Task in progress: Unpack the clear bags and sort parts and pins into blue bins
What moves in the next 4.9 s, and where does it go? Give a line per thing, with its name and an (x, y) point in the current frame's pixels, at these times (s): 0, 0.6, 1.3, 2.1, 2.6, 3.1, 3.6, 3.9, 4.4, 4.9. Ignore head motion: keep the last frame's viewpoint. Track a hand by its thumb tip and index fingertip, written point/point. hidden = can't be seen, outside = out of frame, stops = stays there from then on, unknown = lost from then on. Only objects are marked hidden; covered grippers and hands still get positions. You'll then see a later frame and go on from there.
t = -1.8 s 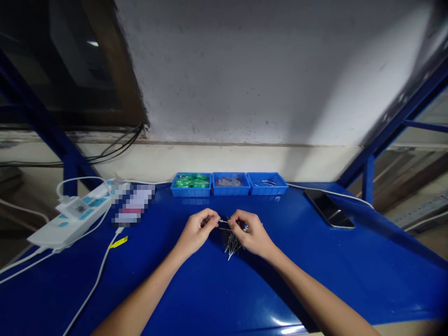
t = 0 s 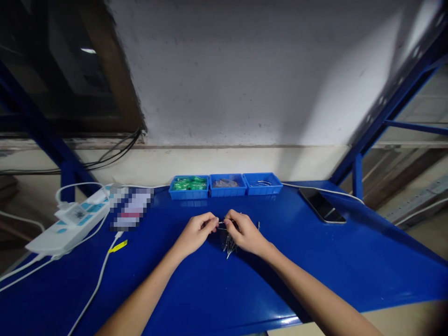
silver metal pin: (221, 222) (219, 221) (220, 220) (220, 217) (221, 215) (308, 181) hidden hidden hidden hidden
left hand: (219, 219)/(217, 230) (216, 217)/(211, 229) (216, 215)/(212, 229) (214, 214)/(215, 226) (215, 216)/(215, 216) (218, 228)/(223, 222) (217, 222)/(219, 225) (222, 225)/(224, 226) (219, 228)/(222, 229) (217, 230)/(218, 233)
right hand: (226, 221)/(227, 228) (225, 216)/(230, 230) (226, 220)/(227, 227) (228, 215)/(230, 222) (226, 216)/(227, 223) (310, 191)/(313, 187) (227, 218)/(228, 223) (229, 223)/(228, 227) (228, 226)/(227, 229) (227, 224)/(232, 235)

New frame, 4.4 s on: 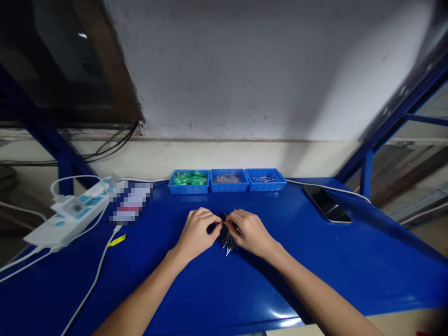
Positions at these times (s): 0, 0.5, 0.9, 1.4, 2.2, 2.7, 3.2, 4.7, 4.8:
small clear plastic bag: hidden hidden hidden hidden (222, 223) (224, 222) (224, 224) (224, 207) (222, 205)
left hand: (219, 225)/(221, 226) (217, 227)/(218, 230) (220, 225)/(220, 226) (223, 220)/(222, 223) (217, 223)/(218, 217) (221, 216)/(221, 205) (222, 219)/(222, 207) (219, 213)/(218, 212) (218, 213)/(217, 213)
right hand: (228, 223)/(227, 226) (227, 221)/(232, 233) (229, 220)/(232, 227) (231, 216)/(231, 223) (239, 204)/(236, 205) (227, 216)/(227, 217) (227, 218)/(230, 222) (231, 219)/(224, 213) (229, 219)/(226, 210)

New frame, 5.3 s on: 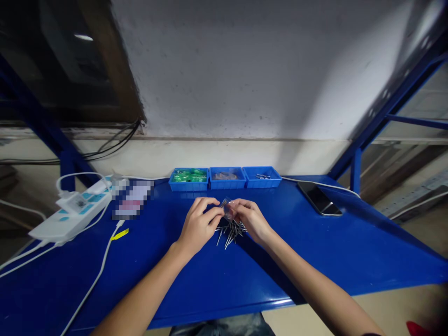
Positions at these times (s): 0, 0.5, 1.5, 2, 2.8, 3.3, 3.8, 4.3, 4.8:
small clear plastic bag: (226, 207) (345, 149) hidden hidden hidden hidden hidden hidden hidden
silver metal pin: hidden hidden (217, 210) (219, 205) (266, 166) hidden hidden hidden hidden
silver metal pin: hidden hidden hidden hidden (215, 222) (215, 210) (217, 208) (219, 208) (218, 204)
left hand: (220, 213)/(224, 215) (222, 226)/(222, 226) (212, 209)/(214, 214) (213, 207)/(215, 211) (211, 222)/(213, 221) (210, 208)/(211, 212) (213, 210)/(214, 208) (213, 208)/(214, 210) (212, 206)/(213, 208)
right hand: (231, 205)/(230, 212) (261, 177)/(262, 172) (222, 210)/(220, 211) (223, 208)/(222, 207) (267, 176)/(269, 170) (223, 209)/(221, 204) (224, 209)/(222, 211) (224, 209)/(223, 210) (223, 208)/(221, 208)

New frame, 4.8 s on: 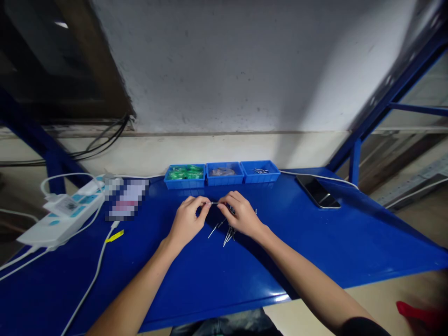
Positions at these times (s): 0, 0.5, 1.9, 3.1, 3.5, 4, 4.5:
silver metal pin: (215, 203) (269, 163) hidden hidden hidden hidden hidden
silver metal pin: (212, 231) (214, 227) (215, 207) hidden hidden hidden hidden
silver metal pin: hidden hidden hidden (223, 221) (216, 210) (216, 205) (216, 203)
left hand: (209, 205)/(210, 206) (214, 229)/(212, 226) (209, 206)/(210, 211) (218, 220)/(218, 223) (212, 208)/(215, 209) (211, 205)/(213, 207) (211, 205)/(213, 204)
right hand: (220, 206)/(218, 206) (269, 171)/(265, 173) (219, 210)/(216, 206) (252, 181)/(253, 178) (220, 211)/(219, 209) (220, 207)/(220, 205) (221, 205)/(220, 207)

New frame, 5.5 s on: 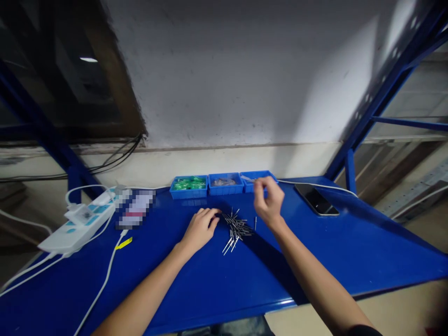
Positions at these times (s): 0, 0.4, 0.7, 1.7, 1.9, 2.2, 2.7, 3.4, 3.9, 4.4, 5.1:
silver metal pin: hidden hidden (224, 218) (218, 214) (219, 214) (222, 208) stops
right hand: (257, 183)/(252, 188) (259, 185)/(261, 185) (233, 201)/(233, 205) (223, 215)/(221, 216) (224, 215)/(221, 217) (228, 208)/(226, 211) (227, 210)/(224, 213) (227, 208)/(227, 216) (229, 206)/(228, 213) (228, 210)/(227, 213) (228, 210)/(227, 214)

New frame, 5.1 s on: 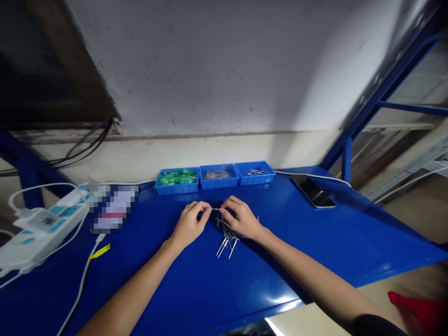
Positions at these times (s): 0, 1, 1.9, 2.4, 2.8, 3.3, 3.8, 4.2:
left hand: (209, 209)/(210, 212) (207, 209)/(208, 214) (209, 216)/(211, 214) (208, 216)/(209, 227) (194, 216)/(194, 198) (225, 257)/(222, 212) (230, 240)/(223, 205) (211, 214)/(210, 200)
right hand: (222, 209)/(221, 213) (223, 211)/(222, 213) (222, 215)/(220, 216) (223, 215)/(221, 216) (268, 174)/(271, 168) (233, 212)/(226, 196) (226, 261)/(219, 206) (202, 245)/(203, 198)

